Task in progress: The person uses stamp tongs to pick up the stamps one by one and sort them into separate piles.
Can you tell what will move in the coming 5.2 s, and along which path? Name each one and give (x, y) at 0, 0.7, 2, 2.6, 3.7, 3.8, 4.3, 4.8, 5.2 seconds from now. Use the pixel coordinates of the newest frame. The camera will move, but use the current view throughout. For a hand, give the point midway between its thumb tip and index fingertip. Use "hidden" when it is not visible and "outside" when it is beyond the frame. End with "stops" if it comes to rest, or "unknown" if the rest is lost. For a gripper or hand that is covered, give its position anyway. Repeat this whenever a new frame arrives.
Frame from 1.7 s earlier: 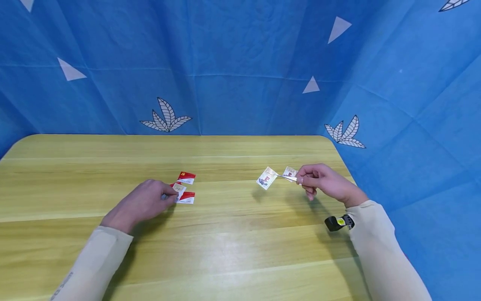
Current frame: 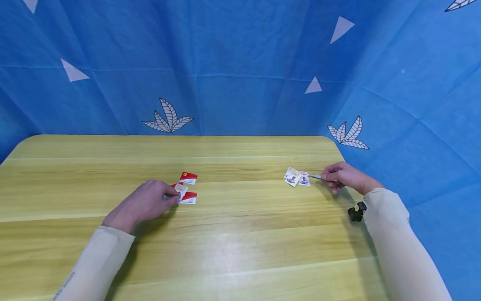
metal stamp tongs: (317, 177) (315, 167) (261, 183) (248, 186) (214, 177) (212, 178) (210, 178) stops
left hand: (182, 198) (182, 198) (182, 197) (182, 196) (192, 180) stops
right hand: (323, 179) (320, 171) (271, 187) (255, 188) (222, 181) (221, 181) (219, 182) stops

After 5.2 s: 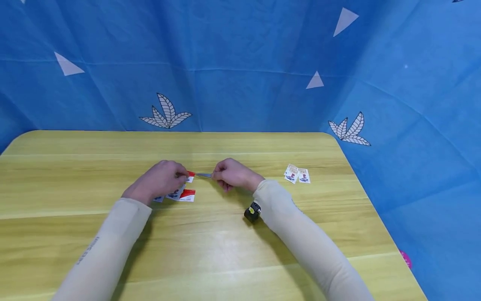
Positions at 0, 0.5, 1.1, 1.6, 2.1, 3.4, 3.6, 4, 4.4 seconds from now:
metal stamp tongs: (207, 176) (205, 176) (211, 174) (225, 173) (241, 176) (283, 189) (286, 190) (296, 190) (304, 192)
red and white stamp: (189, 176) (190, 176) (192, 174) (205, 173) (218, 176) (266, 194) (267, 197) (277, 197) (285, 198)
left hand: (190, 178) (190, 178) (191, 179) (186, 182) (182, 187) (182, 196) stops
right hand: (215, 179) (213, 178) (218, 176) (233, 174) (250, 177) (291, 191) (295, 193) (304, 193) (312, 195)

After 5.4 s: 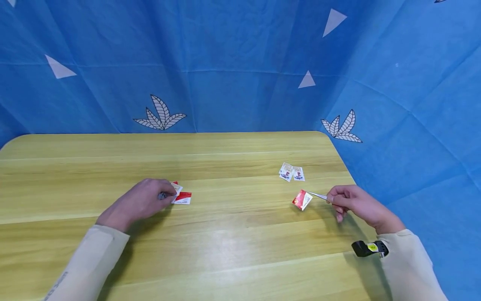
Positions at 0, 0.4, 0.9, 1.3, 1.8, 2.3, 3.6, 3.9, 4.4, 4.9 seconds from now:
metal stamp tongs: (322, 196) (330, 201) (335, 209) (336, 205) (329, 198) (310, 191) (244, 185) (228, 184) (214, 182) (209, 182)
red and white stamp: (302, 200) (309, 202) (312, 213) stops
right hand: (329, 200) (336, 206) (342, 213) (341, 209) (335, 201) (317, 196) (252, 188) (237, 186) (223, 185) (218, 184)

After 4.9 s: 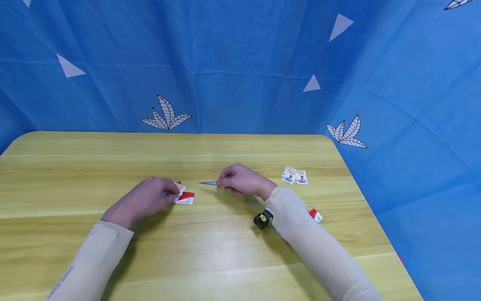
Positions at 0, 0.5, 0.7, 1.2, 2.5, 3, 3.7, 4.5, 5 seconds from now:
metal stamp tongs: (211, 183) (203, 187) (201, 187) (199, 188) (195, 187) (198, 183) (216, 182) (246, 181) (258, 181)
white illustrated stamp: (179, 191) (179, 191) (179, 191) (179, 191) (178, 192) (178, 188) (193, 186) (224, 182) (240, 189)
right hand: (220, 185) (211, 189) (210, 189) (207, 190) (205, 190) (208, 186) (225, 184) (254, 183) (266, 184)

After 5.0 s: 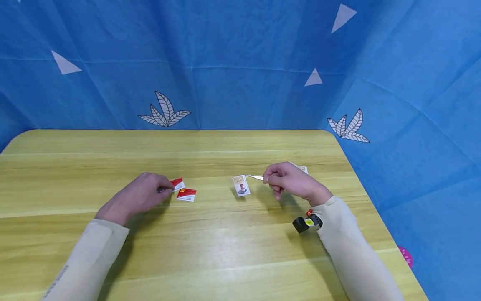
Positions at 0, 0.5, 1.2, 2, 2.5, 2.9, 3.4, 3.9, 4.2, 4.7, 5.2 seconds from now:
metal stamp tongs: (259, 178) (277, 175) (298, 171) (319, 172) (326, 175) (324, 177) (307, 174) (281, 173) (264, 174) (242, 177) (223, 177)
white illustrated stamp: (241, 186) (259, 182) (278, 177) (301, 175) stops
right hand: (267, 180) (286, 179) (305, 176) (325, 176) (331, 180) (329, 183) (313, 178) (289, 178) (273, 178) (251, 180) (232, 180)

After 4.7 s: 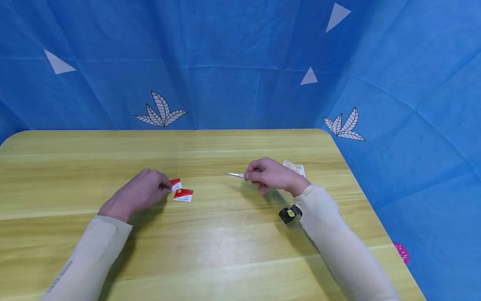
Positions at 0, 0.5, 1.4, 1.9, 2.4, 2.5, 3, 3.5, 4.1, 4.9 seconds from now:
metal stamp tongs: (239, 176) (220, 176) (197, 180) (193, 182) (192, 183) (192, 184) (198, 182) (216, 178) (244, 180) (274, 192)
red and white stamp: (175, 184) (175, 184) (175, 184) (175, 184) (174, 183) (175, 182) (178, 182) (194, 177) (221, 177) (249, 188)
left hand: (174, 191) (174, 191) (174, 190) (174, 191) (175, 190) (175, 190) (175, 189) (184, 198) stops
right hand: (248, 178) (229, 179) (205, 183) (203, 185) (201, 185) (201, 186) (208, 182) (227, 179) (254, 181) (282, 194)

